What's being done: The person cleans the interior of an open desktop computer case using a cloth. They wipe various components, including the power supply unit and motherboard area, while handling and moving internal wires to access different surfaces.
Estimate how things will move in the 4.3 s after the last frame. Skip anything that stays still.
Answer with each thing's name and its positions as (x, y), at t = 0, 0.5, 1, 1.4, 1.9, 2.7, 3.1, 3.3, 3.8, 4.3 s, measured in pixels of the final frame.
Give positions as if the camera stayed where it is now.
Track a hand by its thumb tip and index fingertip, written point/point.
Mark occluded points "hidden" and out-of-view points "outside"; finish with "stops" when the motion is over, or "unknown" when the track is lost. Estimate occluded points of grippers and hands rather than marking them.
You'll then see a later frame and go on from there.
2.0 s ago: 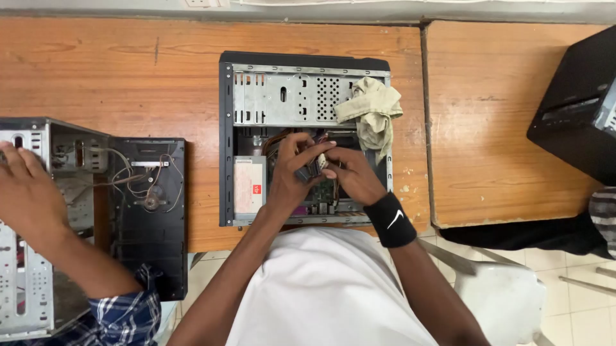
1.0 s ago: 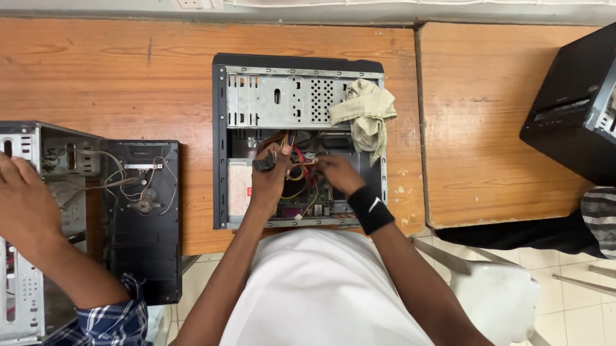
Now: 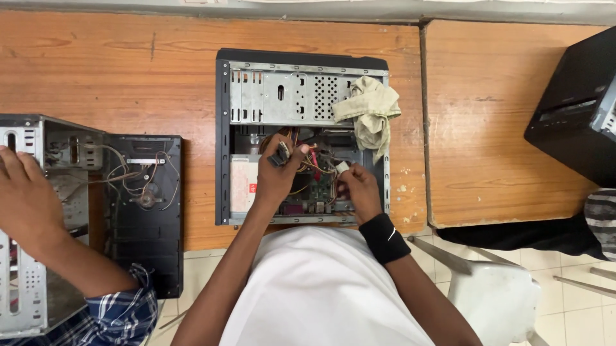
bundle of colored power cables with connectors: (299, 161) (301, 160) (298, 163) (298, 162) (296, 161) (289, 149) (295, 157) (295, 161) (286, 156) (274, 152)
left hand: (305, 147)/(291, 156) (314, 152)/(296, 160) (309, 150)/(292, 161) (304, 149)/(289, 159) (300, 147)/(285, 157) (279, 139)/(271, 150) (291, 145)/(293, 142) (296, 150)/(301, 139) (304, 154)/(305, 149) (286, 139)/(272, 145)
right hand: (343, 174)/(341, 178) (333, 175)/(327, 175) (333, 167)/(335, 191) (330, 183)/(342, 178) (332, 171)/(332, 168) (350, 141)/(348, 130) (324, 149)/(322, 145) (314, 155)/(314, 151) (299, 153)/(292, 146) (331, 148)/(331, 144)

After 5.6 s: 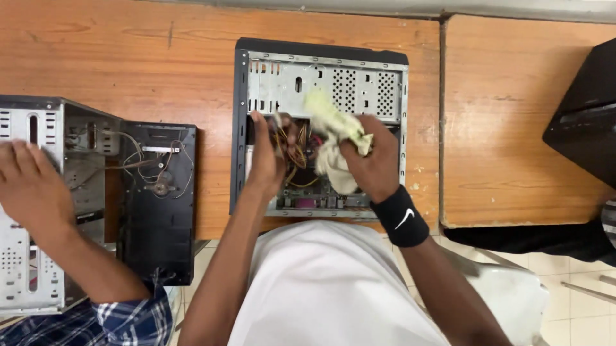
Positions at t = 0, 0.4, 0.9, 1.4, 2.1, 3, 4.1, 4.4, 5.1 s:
pale green cleaning cloth: (337, 139) (334, 156) (320, 153) (339, 103) (290, 101) (288, 135) (307, 129) (258, 120) (323, 145)
bundle of colored power cables with connectors: (288, 146) (295, 164) (304, 173) (297, 140) (289, 121) (285, 146) (287, 142) (270, 113) (290, 134)
left hand: (254, 114)/(288, 135) (259, 130)/(310, 129) (283, 137)/(329, 118) (259, 116)/(301, 139) (276, 121)/(316, 140) (269, 139)/(303, 132) (261, 116)/(312, 119) (266, 135)/(311, 118) (247, 111)/(290, 96)
right hand: (336, 147)/(340, 127) (332, 158)/(337, 141) (323, 167)/(323, 144) (337, 139)/(350, 116) (294, 146)/(306, 132) (304, 163)/(307, 147) (322, 140)/(340, 131) (290, 152)/(300, 124) (339, 147)/(346, 136)

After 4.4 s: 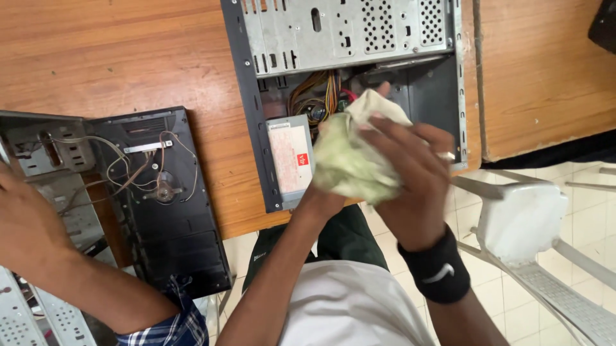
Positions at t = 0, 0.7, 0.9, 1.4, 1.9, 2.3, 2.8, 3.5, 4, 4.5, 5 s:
pale green cleaning cloth: (358, 152) (434, 154) (346, 187) (347, 174) (416, 169) (381, 164) (406, 154) (498, 101) (474, 85) (441, 82) (428, 75)
bundle of colored power cables with connectors: (327, 106) (354, 129) (351, 111) (351, 104) (338, 126) (349, 124) (339, 146) (334, 93) (352, 96) (358, 99) (345, 100)
left hand: (342, 151)/(378, 97) (294, 111)/(334, 65) (295, 108)/(323, 54) (289, 103)/(331, 63) (339, 117)/(315, 72) (380, 149)/(348, 109) (372, 149)/(361, 105) (351, 102)/(351, 83) (367, 99)/(377, 79) (389, 102)/(385, 86) (363, 105)/(373, 81)
right hand: (366, 158)/(386, 123) (422, 133)/(440, 120) (348, 191)/(349, 153) (340, 188)/(345, 149) (442, 150)/(425, 138) (406, 148)/(385, 136) (374, 161)/(381, 130) (482, 101)/(503, 83) (455, 81)/(483, 55) (405, 85)/(409, 73) (409, 76)/(411, 53)

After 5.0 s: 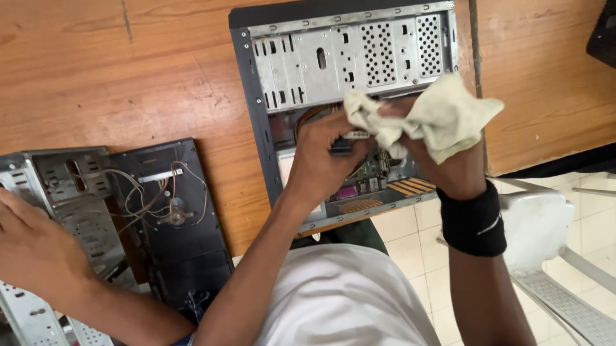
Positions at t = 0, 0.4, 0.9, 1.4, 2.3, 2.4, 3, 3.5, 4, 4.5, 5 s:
pale green cleaning cloth: (428, 117) (398, 119) (348, 146) (360, 148) (337, 145) (338, 147) (354, 145) (350, 155) (353, 132) (418, 114) (345, 150)
bundle of colored power cables with connectors: (350, 139) (335, 128) (297, 138) (304, 129) (286, 134) (288, 135) (324, 129) (305, 147) (312, 119) (290, 123) (275, 143)
left hand: (367, 143)/(377, 124) (366, 124)/(358, 95) (320, 135)/(311, 107) (307, 123)/(291, 86) (283, 132)/(296, 124) (282, 142)/(299, 129) (319, 114)/(324, 93) (278, 151)/(271, 108) (348, 143)/(320, 106) (262, 102)/(273, 116) (256, 132)/(271, 141)
right hand: (410, 117)/(412, 97) (376, 133)/(374, 91) (324, 157)/(328, 141) (335, 168)/(341, 137) (311, 174)/(314, 118) (308, 166)/(313, 120) (312, 158)/(312, 131) (311, 165)/(306, 141) (344, 169)/(324, 132) (421, 116)/(433, 96) (340, 158)/(333, 128)

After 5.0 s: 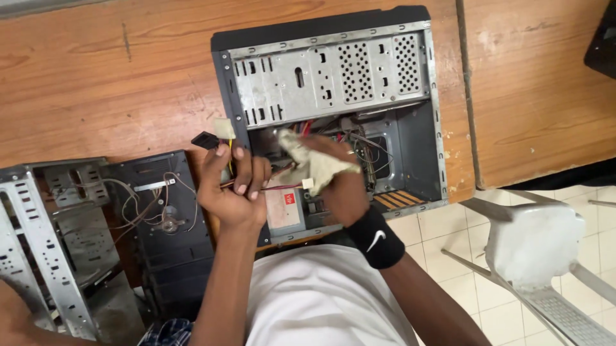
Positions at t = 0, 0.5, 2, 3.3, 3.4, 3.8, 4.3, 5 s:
pale green cleaning cloth: (316, 163) (298, 165) (377, 162) (332, 143) (330, 143) (324, 159) (320, 154) (316, 157)
bundle of colored power cables with connectors: (237, 159) (224, 151) (329, 158) (316, 181) (317, 182) (315, 190) stops
left hand: (217, 149)/(233, 157) (197, 129)/(223, 141) (334, 151)/(335, 157) (323, 182)/(316, 165) (327, 184)/(320, 164) (329, 200)/(304, 176) (320, 204)/(316, 185) (319, 199)/(319, 186)
right hand: (312, 171)/(302, 143) (293, 179)/(282, 152) (366, 169)/(369, 159) (324, 158)/(322, 146) (326, 156)/(322, 153) (323, 170)/(316, 162) (318, 158)/(311, 156) (315, 155)/(311, 157)

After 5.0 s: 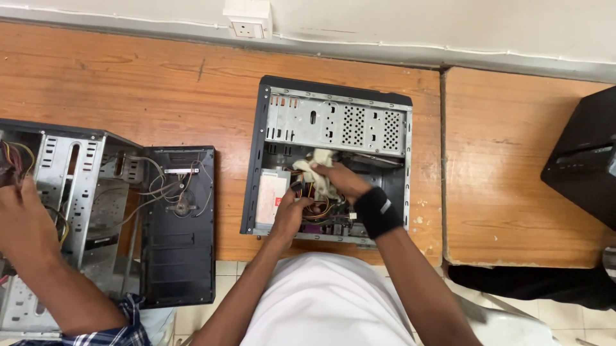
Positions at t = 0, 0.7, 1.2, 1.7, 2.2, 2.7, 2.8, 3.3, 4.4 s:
pale green cleaning cloth: (317, 171) (319, 163) (318, 166) (377, 165) (336, 193) (347, 184) (361, 176) (324, 183) (324, 178)
bundle of colored power cables with connectors: (309, 197) (311, 199) (311, 201) (311, 187) (304, 175) (299, 175) (302, 178) (298, 184) (300, 178)
left hand: (310, 200)/(313, 193) (312, 201)/(317, 194) (311, 203)/(313, 179) (305, 176)/(310, 176) (305, 160)/(306, 162) (287, 150)/(303, 156) (289, 151)/(305, 158) (288, 155)/(308, 159) (287, 152)/(309, 155)
right hand: (316, 166)/(312, 173) (317, 167)/(321, 169) (318, 188)/(314, 190) (415, 161)/(393, 155) (345, 183)/(334, 175) (341, 185)/(346, 176) (360, 169)/(360, 162) (312, 191)/(317, 186) (312, 193)/(314, 186)

